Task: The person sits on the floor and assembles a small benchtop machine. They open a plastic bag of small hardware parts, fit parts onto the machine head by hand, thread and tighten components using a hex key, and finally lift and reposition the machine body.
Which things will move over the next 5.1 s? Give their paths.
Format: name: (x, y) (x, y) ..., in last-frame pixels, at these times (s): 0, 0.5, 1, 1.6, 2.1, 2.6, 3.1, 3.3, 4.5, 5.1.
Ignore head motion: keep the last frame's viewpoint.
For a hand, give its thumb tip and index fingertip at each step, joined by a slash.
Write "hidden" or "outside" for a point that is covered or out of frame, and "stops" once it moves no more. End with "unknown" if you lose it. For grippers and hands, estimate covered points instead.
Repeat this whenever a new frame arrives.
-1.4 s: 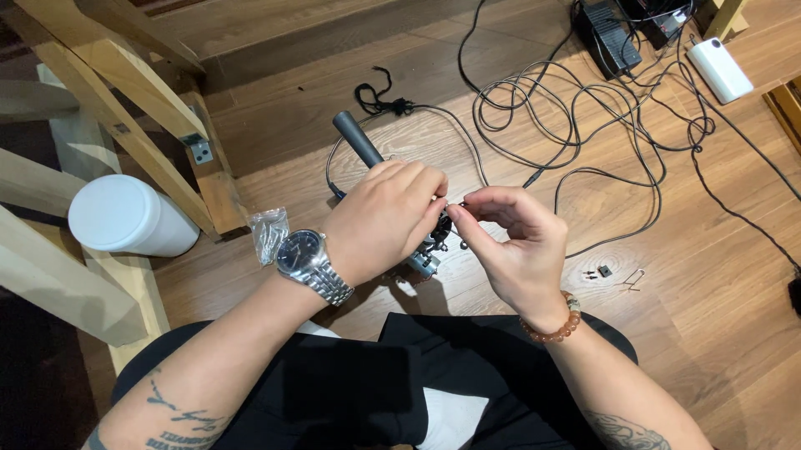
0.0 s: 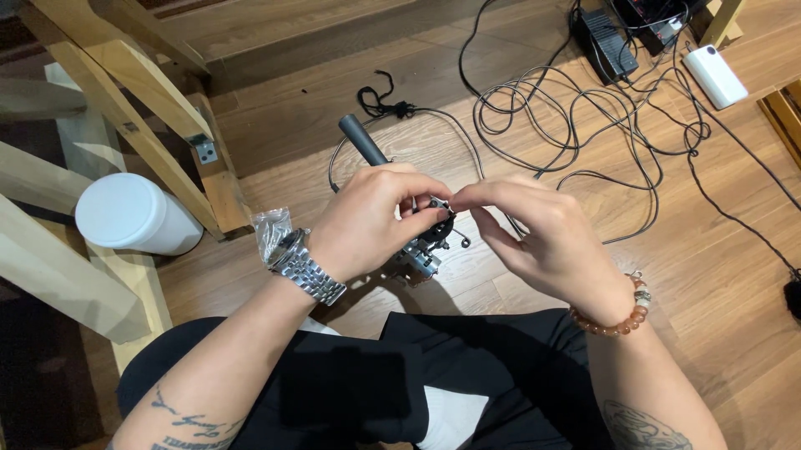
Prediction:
black handle with round clamp: (382, 162) (382, 162) (382, 162) (382, 162) (382, 162) (382, 162) (402, 182) (400, 179) (541, 169) (594, 225)
thin black hex key: (451, 206) (462, 198) (460, 197) (455, 205) (456, 210) (451, 207) (450, 207) (455, 204) (663, 214) (649, 265)
left hand: (448, 212)/(454, 203) (455, 210)/(458, 216) (452, 212)/(461, 206) (436, 208)/(436, 194) (421, 213)/(418, 203) (402, 233)/(401, 227) (402, 189)/(404, 202) (418, 189)/(421, 205) (592, 198)/(580, 223) (618, 246)/(610, 249)
right hand: (473, 216)/(457, 205) (470, 206)/(470, 187) (456, 211)/(456, 192) (472, 211)/(456, 199) (469, 211)/(446, 202) (456, 214)/(454, 219) (457, 211)/(451, 204) (465, 210)/(460, 203) (620, 223)/(677, 184) (632, 262)/(652, 249)

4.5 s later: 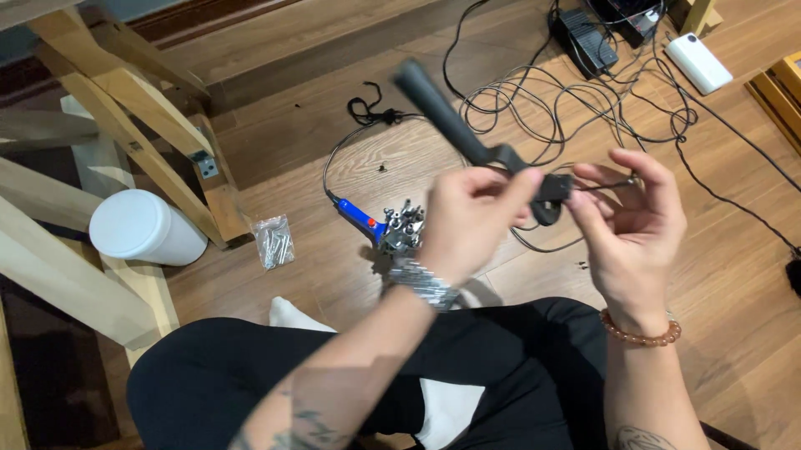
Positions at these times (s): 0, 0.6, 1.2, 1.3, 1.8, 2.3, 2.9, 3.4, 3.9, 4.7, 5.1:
metal tufting gun with blue grip: (396, 230) (396, 230) (396, 230) (396, 230) (396, 230) (396, 230) (396, 230) (396, 230) (396, 230) (397, 246) (411, 241)
black handle with round clamp: (491, 153) (578, 212) (548, 243) (541, 246) (534, 245) stops
thin black hex key: (606, 186) (645, 244) (618, 268) (616, 270) (614, 273) (610, 278) (616, 275) (612, 265) (614, 289) (602, 279) (595, 273)
left hand: (536, 175)/(531, 199) (599, 231)/(593, 235) (561, 264)/(555, 267) (552, 266)/(547, 268) (547, 262)/(542, 263) (572, 253)/(574, 249) (564, 265)/(564, 270) (566, 267)/(568, 262) (449, 273)/(435, 286) (362, 251)/(364, 235) (371, 254)/(372, 242)
right hand: (570, 198)/(615, 158) (616, 246)/(634, 232) (595, 273)/(604, 262) (591, 275)/(598, 266) (594, 276)/(595, 272) (585, 286)/(592, 282) (587, 286)/(596, 279) (591, 281)/(595, 273) (606, 294)/(605, 294) (579, 262)/(578, 249) (540, 202)/(543, 197)

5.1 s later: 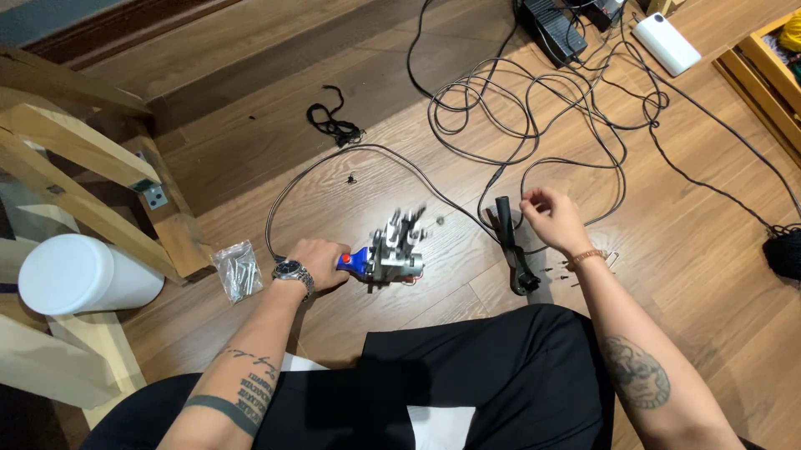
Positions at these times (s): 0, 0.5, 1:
metal tufting gun with blue grip: (389, 256) (381, 181) (371, 179)
left hand: (347, 276)/(347, 261) (382, 257)/(359, 257) (408, 261)/(382, 261)
right hand: (520, 206)/(523, 200) (480, 203)/(473, 192) (416, 245)/(430, 208)

